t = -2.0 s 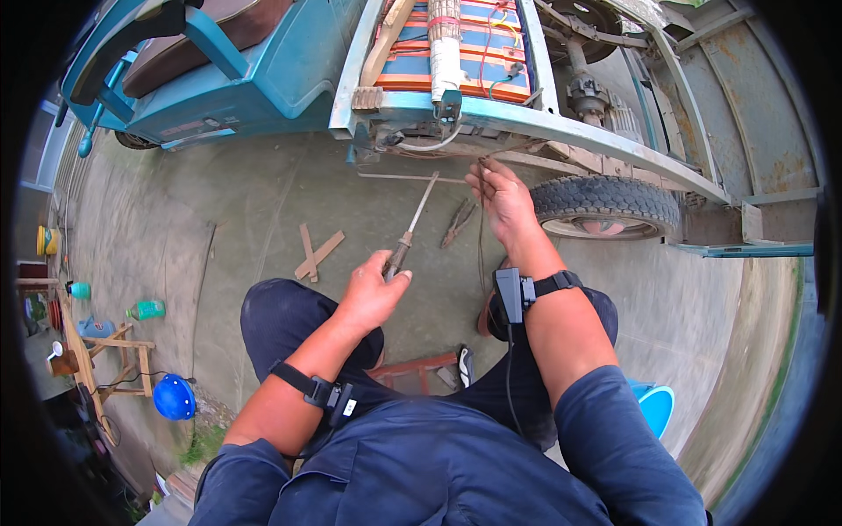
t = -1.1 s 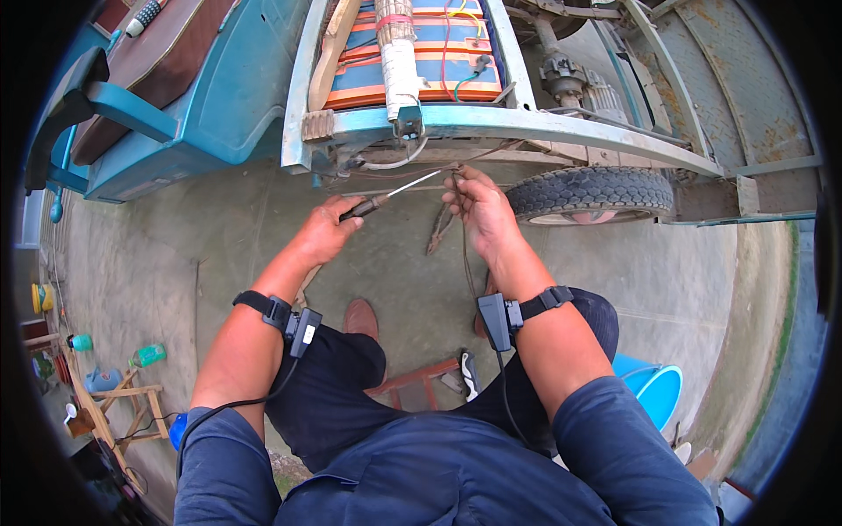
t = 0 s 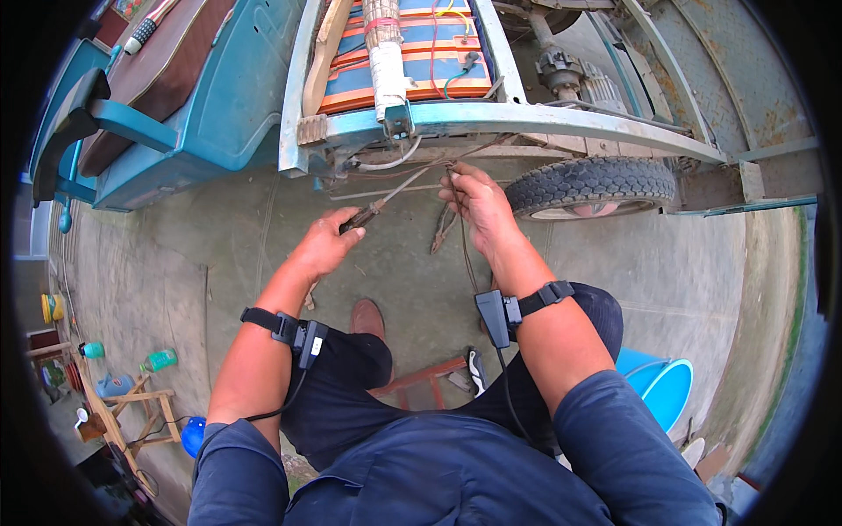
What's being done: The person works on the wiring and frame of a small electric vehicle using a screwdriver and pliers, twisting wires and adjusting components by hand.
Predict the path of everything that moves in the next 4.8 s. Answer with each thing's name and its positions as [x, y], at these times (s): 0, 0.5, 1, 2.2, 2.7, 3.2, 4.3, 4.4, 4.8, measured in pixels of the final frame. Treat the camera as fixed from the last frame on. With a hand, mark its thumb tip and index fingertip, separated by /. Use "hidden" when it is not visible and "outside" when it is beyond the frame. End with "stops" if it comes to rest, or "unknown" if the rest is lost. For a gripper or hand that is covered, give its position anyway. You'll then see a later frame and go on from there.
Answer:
long screwdriver with a dark handle: [379, 205] [382, 208] [381, 199] [377, 194] [372, 189] [374, 188] [374, 174] stops
left hand: [362, 232]/[357, 212] [358, 235]/[358, 216] [325, 205]/[329, 200] [325, 182]/[319, 192] [327, 176]/[303, 182] [331, 176]/[303, 183] [331, 166]/[300, 160] [334, 164]/[305, 157] [327, 171]/[307, 165]
right hand: [456, 176]/[451, 166] [469, 155]/[450, 168] [469, 160]/[452, 177] [462, 168]/[452, 178] [461, 172]/[449, 178] [464, 171]/[451, 177] stops

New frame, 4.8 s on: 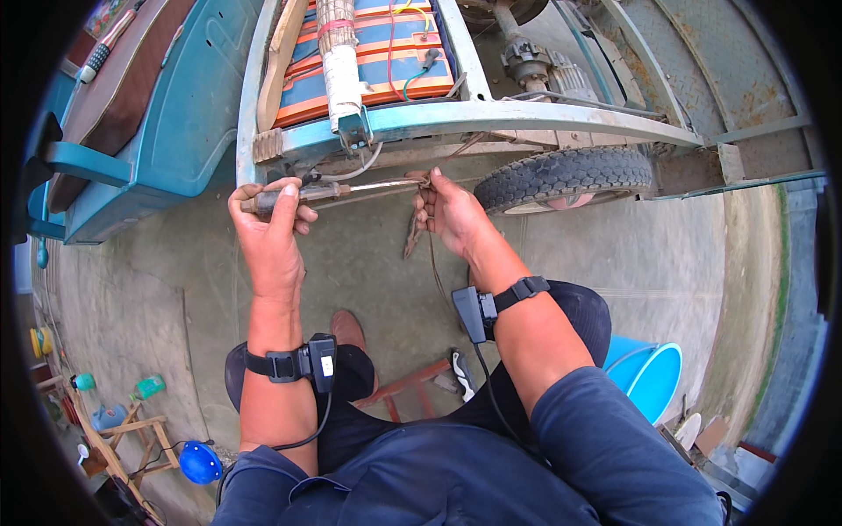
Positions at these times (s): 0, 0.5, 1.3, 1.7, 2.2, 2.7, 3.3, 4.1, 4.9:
long screwdriver with a dark handle: [335, 191] [326, 228] [512, 220] [517, 230] [511, 197] [489, 189] [448, 203] [440, 192] [432, 177]
left hand: [287, 188]/[267, 183] [243, 236]/[253, 233] [421, 170]/[413, 168] [423, 162]/[434, 155] [413, 157]/[432, 160] [400, 157]/[430, 163] [377, 151]/[431, 162] [383, 153]/[429, 161] [392, 154]/[430, 159]
right hand: [435, 170]/[409, 179] [431, 186]/[418, 185] [504, 213]/[496, 221] [510, 230]/[496, 231] [527, 217]/[526, 194] [507, 207]/[503, 186] [453, 222]/[451, 205] [444, 208]/[440, 192] [431, 158]/[422, 161]

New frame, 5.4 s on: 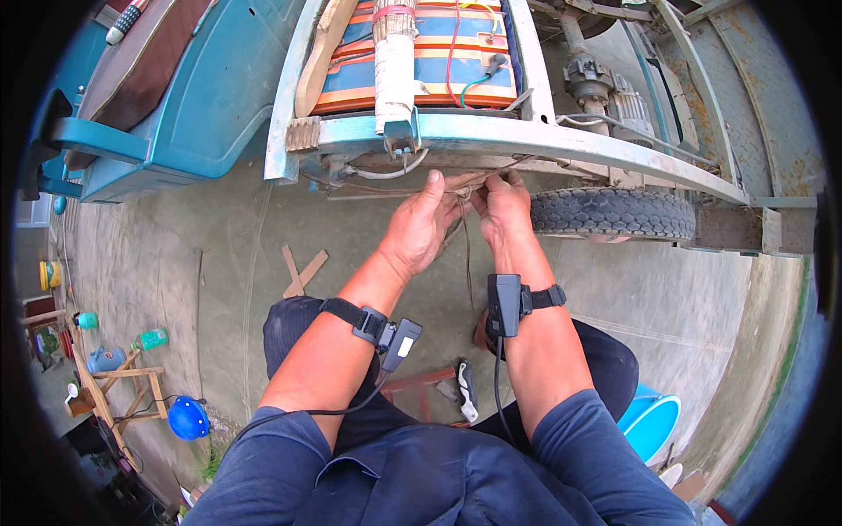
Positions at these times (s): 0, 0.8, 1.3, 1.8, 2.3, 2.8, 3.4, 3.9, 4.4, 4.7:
long screwdriver with a dark handle: [484, 178] [481, 173] [479, 175] [492, 172] [516, 174] [528, 178] [548, 174] [518, 157] [545, 145] [566, 135]
left hand: [434, 167]/[479, 173] [439, 206]/[447, 192] [441, 193]/[449, 180] [436, 175]/[459, 180] [438, 175]/[456, 182] [439, 177]/[456, 180] [437, 180]/[454, 181] [412, 183]/[416, 179] [601, 159]/[633, 131] [553, 148]/[568, 118]
right hand: [485, 169]/[492, 161] [474, 166]/[466, 167] [481, 164]/[485, 159] [507, 164]/[511, 159] [529, 165]/[539, 164] [541, 167]/[556, 163] [536, 168]/[568, 154] [489, 162]/[529, 130] [481, 177]/[503, 145] [468, 199]/[466, 198]

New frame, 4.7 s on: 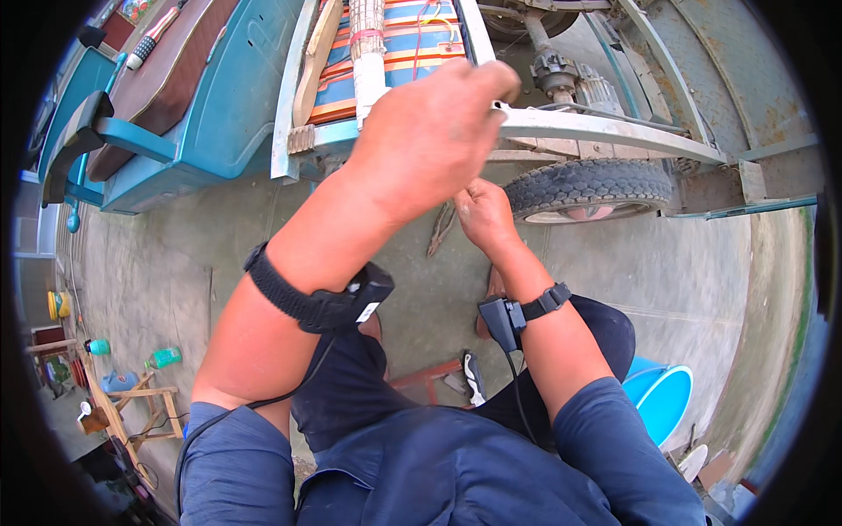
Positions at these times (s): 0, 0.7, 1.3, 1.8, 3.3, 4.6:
long screwdriver with a dark handle: [501, 105] [347, 179] [478, 178] [484, 176] [495, 174] [487, 178]
thin rusty wire: [432, 177] [430, 183] [434, 186] [452, 171] [456, 177] [446, 171]
left hand: [494, 117]/[499, 92] [300, 168]/[295, 160] [561, 192]/[564, 163] [567, 189]/[566, 158] [416, 177]/[421, 178] [424, 170]/[437, 171]
right hand: [448, 185]/[448, 186] [434, 191]/[436, 190] [453, 196]/[458, 193] [507, 167]/[509, 157] [528, 154]/[509, 168] [454, 193]/[497, 160]

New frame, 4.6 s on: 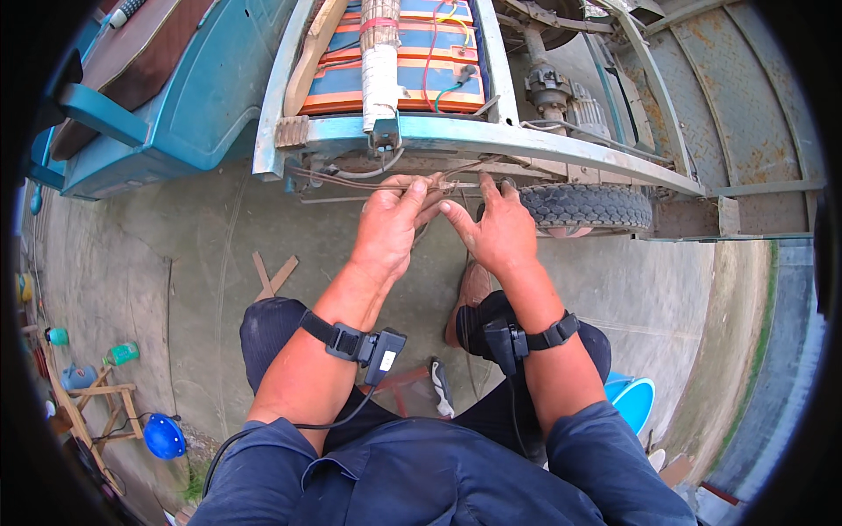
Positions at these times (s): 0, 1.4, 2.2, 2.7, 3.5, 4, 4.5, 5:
long screwdriver with a dark handle: [479, 192] [460, 180] [466, 180] [465, 178] [458, 181] [459, 191] [448, 184] [460, 229]
thin rusty wire: [441, 183] [439, 182] [439, 178] [436, 175] [432, 178] [422, 190] [402, 166] [425, 202]
left hand: [419, 179]/[430, 181] [413, 177]/[422, 176] [408, 176]/[418, 176] [409, 175]/[419, 174] [408, 175]/[420, 174] [412, 180]/[420, 182] [396, 171]/[410, 171] [414, 199]/[425, 202]
right hand: [445, 205]/[489, 173] [460, 183]/[462, 170] [465, 186]/[467, 177] [468, 183]/[469, 175] [448, 187]/[449, 173] [431, 196]/[441, 184] [415, 177]/[427, 171] [433, 210]/[444, 206]

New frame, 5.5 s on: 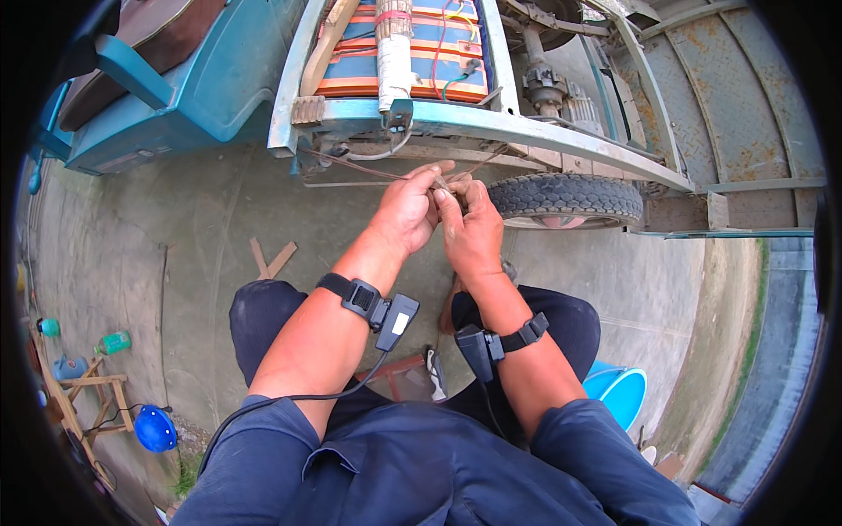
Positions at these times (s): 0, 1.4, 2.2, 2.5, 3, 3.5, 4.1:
long screwdriver with a dark handle: [463, 210] [464, 240] [386, 241] [381, 258] [435, 258] [443, 243] [403, 231]
left hand: [435, 166]/[452, 164] [484, 268]/[480, 264] [411, 252]/[403, 251] [405, 274]/[398, 271] [459, 268]/[458, 263] [443, 256]/[439, 244] [391, 241]/[396, 229]
right hand: [441, 192]/[450, 192] [457, 194]/[447, 186] [457, 189]/[448, 181] [457, 190]/[450, 185] [462, 177]/[449, 183] [453, 167]/[438, 162] [453, 162]/[447, 158]

